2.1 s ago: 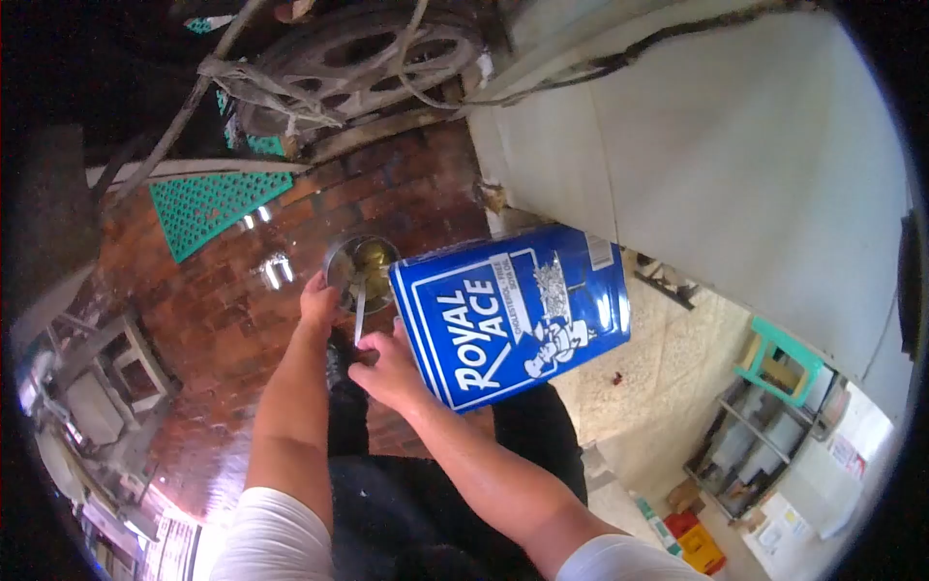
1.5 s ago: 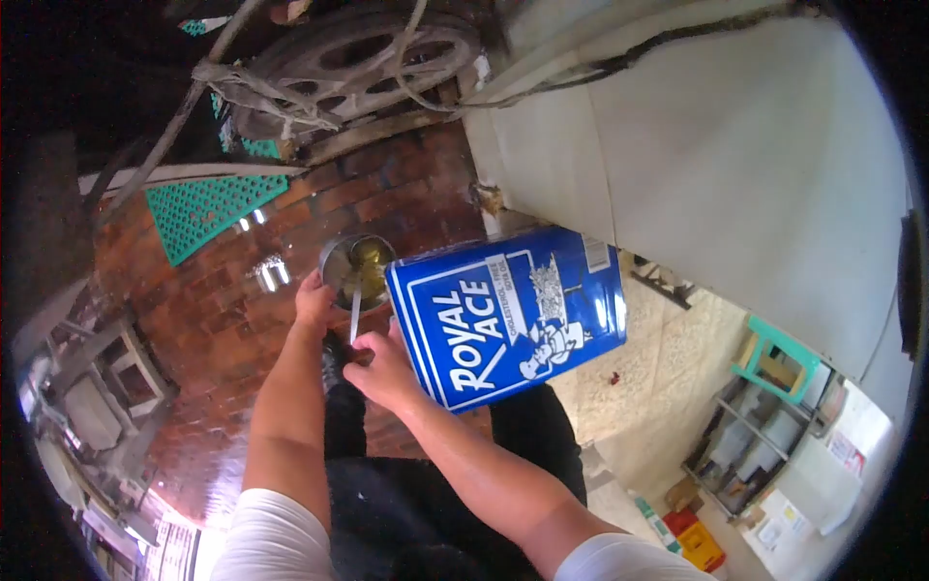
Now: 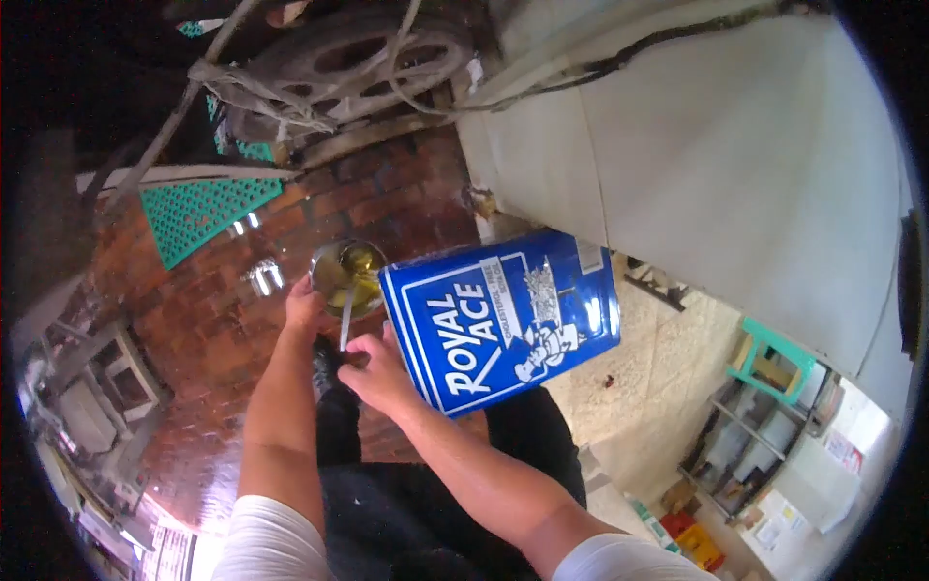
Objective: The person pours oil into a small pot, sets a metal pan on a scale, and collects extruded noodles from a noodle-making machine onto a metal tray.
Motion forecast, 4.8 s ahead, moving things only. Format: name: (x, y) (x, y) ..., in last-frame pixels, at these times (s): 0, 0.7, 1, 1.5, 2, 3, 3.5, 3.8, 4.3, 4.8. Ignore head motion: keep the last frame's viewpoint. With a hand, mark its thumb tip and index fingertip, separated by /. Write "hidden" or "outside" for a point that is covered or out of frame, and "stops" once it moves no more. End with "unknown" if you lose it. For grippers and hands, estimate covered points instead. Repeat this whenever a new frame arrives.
blue Royal Ace oil tin: (502, 320) (498, 321) (498, 321) (498, 323) (457, 338) (350, 471) (380, 444) stops
small steel pot with ladle: (348, 277) (343, 273) (343, 273) (341, 275) (316, 289) hidden hidden hidden hidden hidden
left hand: (325, 298)/(326, 269) (317, 296)/(318, 271) (314, 296)/(315, 271) (315, 294)/(315, 272) (286, 313)/(287, 295) unknown
right hand: (342, 371)/(350, 351) (341, 369)/(347, 348) (342, 368)/(348, 348) (340, 368)/(345, 348) (331, 401)/(334, 375) outside (80, 480)/(96, 483) unknown

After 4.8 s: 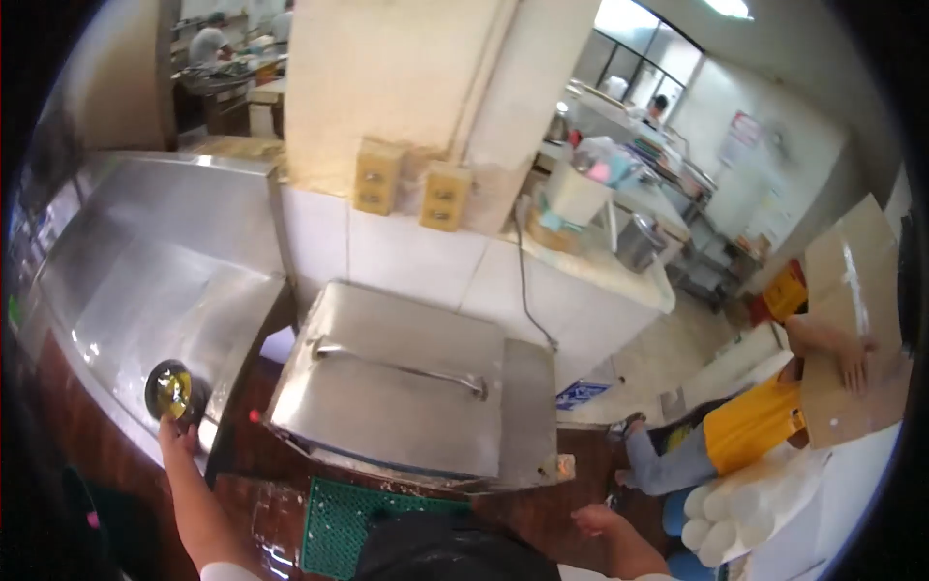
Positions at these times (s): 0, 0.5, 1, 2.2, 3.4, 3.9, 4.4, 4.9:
left hand: (168, 410)/(173, 408) (150, 423)/(154, 419) (651, 461)/(648, 437) (671, 313)/(662, 314) (616, 254)/(611, 259) (553, 172)/(554, 174) (557, 162)/(556, 166) (595, 204)/(595, 210)
right hand: (571, 516)/(576, 523) (577, 526)/(576, 534) (660, 487)/(656, 488) (725, 251)/(723, 245) (627, 131)/(624, 130) (602, 122)/(601, 122) (585, 150)/(585, 153) (553, 132)/(551, 135)

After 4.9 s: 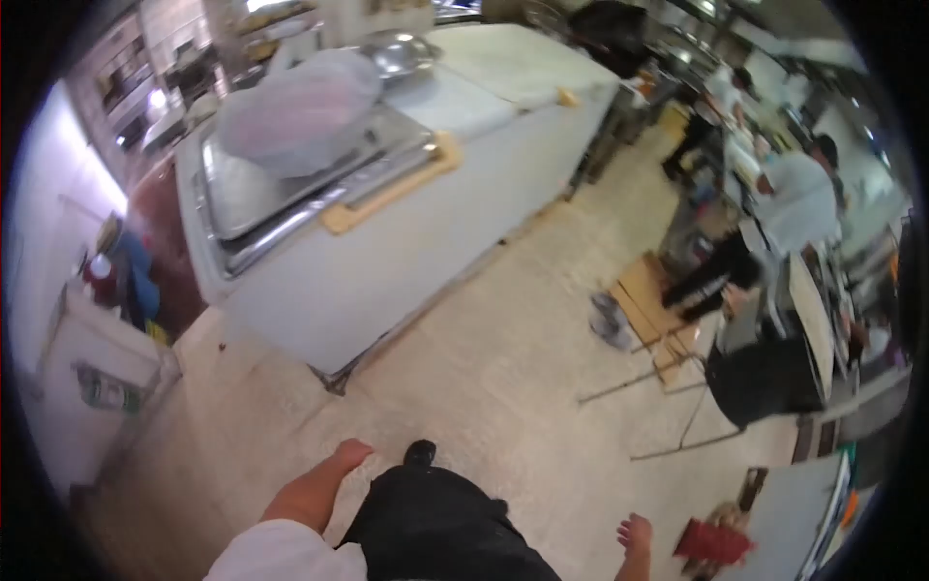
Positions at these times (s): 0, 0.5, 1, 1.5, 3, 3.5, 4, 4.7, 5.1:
left hand: (372, 455)/(367, 456) (305, 500)/(306, 505) (215, 498)/(221, 504) (155, 409)/(160, 412) (140, 245)/(140, 247) (140, 201)/(140, 203) (132, 184)/(131, 185) (148, 181)/(148, 183) (182, 130)/(182, 136)
right hand: (633, 515)/(628, 516) (438, 446)/(446, 436) (304, 395)/(317, 390) (233, 315)/(243, 316) (200, 191)/(201, 190) (197, 144)/(200, 146) (181, 120)/(184, 121) (178, 133)/(181, 134) (202, 124)/(206, 127)

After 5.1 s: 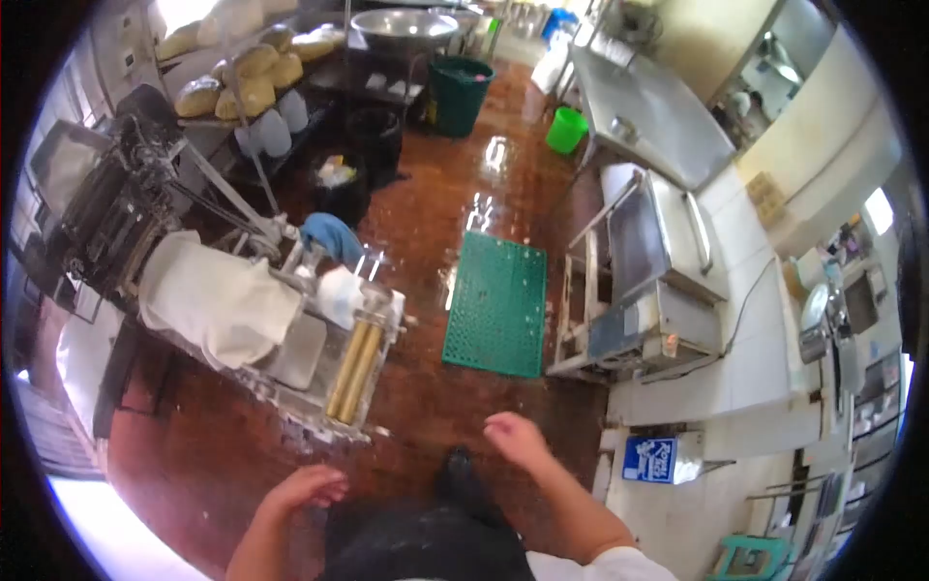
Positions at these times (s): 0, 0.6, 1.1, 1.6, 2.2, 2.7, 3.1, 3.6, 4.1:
red dial scale with metal pan: outside outside outside outside outside outside outside (469, 572) (553, 302)
left hand: (331, 478)/(338, 481) (391, 488)/(376, 481) outside unknown
right hand: (487, 432)/(489, 424) (476, 428)/(470, 423) (432, 523)/(427, 519) outside unknown

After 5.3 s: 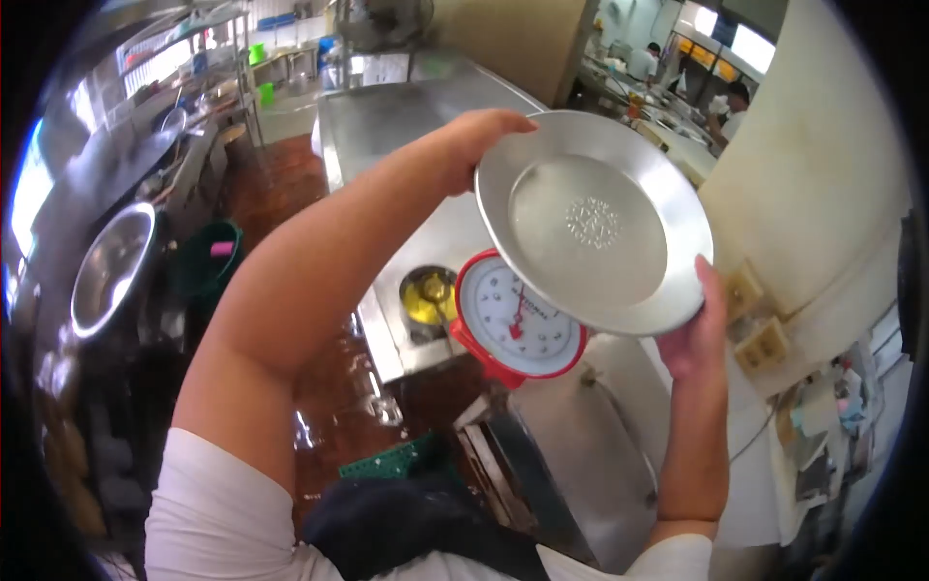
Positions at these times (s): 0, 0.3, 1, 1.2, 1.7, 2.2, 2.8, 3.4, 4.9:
red dial scale with metal pan: (566, 254) (569, 220) (550, 232) (549, 232) (538, 249) stops
pair of long wooden sticks: hidden hidden hidden hidden (157, 200) (157, 200) (157, 200) (157, 200) (373, 182)
left hand: (531, 131)/(535, 147) (545, 122)/(549, 137) (543, 152)/(545, 165) (546, 156)/(547, 169) (446, 156)/(438, 164) (259, 425)/(256, 430) (214, 295)/(215, 304) (160, 192)/(177, 202) (258, 146)/(275, 161)
right hand: (706, 262)/(668, 246) (660, 208)/(634, 208) (609, 210)/(594, 217) (606, 214)/(591, 222) (669, 282)/(648, 282) (510, 161)/(515, 163) (326, 131)/(329, 132) (285, 141)/(290, 141) (338, 182)/(359, 178)

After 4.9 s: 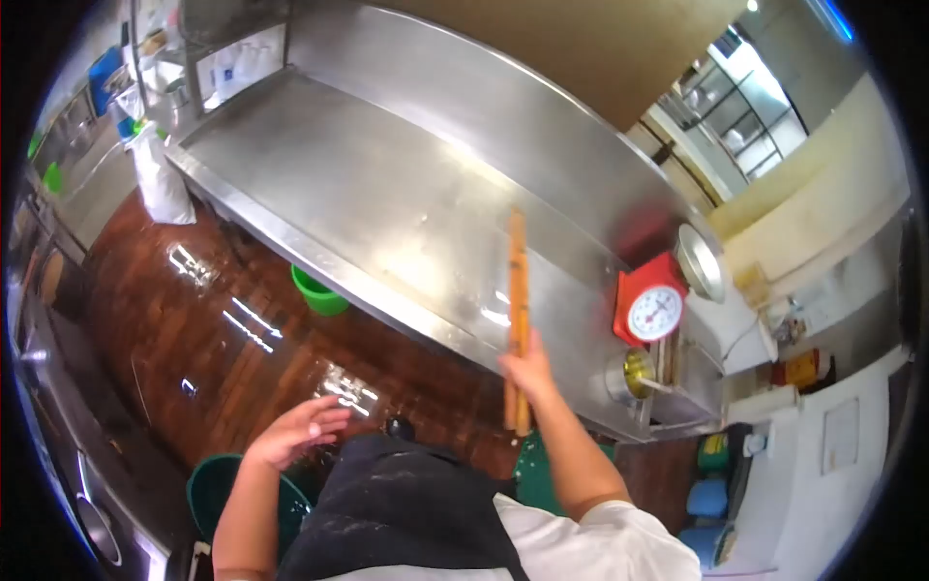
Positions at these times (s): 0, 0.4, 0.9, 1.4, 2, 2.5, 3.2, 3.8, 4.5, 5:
pair of long wooden sticks: (517, 320) (591, 338) hidden hidden hidden (552, 390) stops
long-handled steel saucepan: (99, 530) (99, 530) (99, 530) (99, 530) hidden (206, 535) (249, 518) (115, 532) (113, 549) (129, 546)
left hand: (322, 427)/(338, 400) (357, 393)/(360, 388) (264, 412)/(276, 410) (161, 489)/(168, 478) (212, 525)/(212, 516) (256, 462)/(269, 462) (235, 429)/(254, 441) (138, 526)/(144, 529) unknown
right hand: (501, 359)/(515, 332) (573, 352)/(582, 334) (364, 285)/(359, 253) (113, 416)/(103, 409) (98, 505)/(102, 507) (142, 475)/(150, 479) (215, 467)/(216, 469) (85, 451)/(90, 456) (97, 492)/(100, 493) (136, 561)/(139, 558)

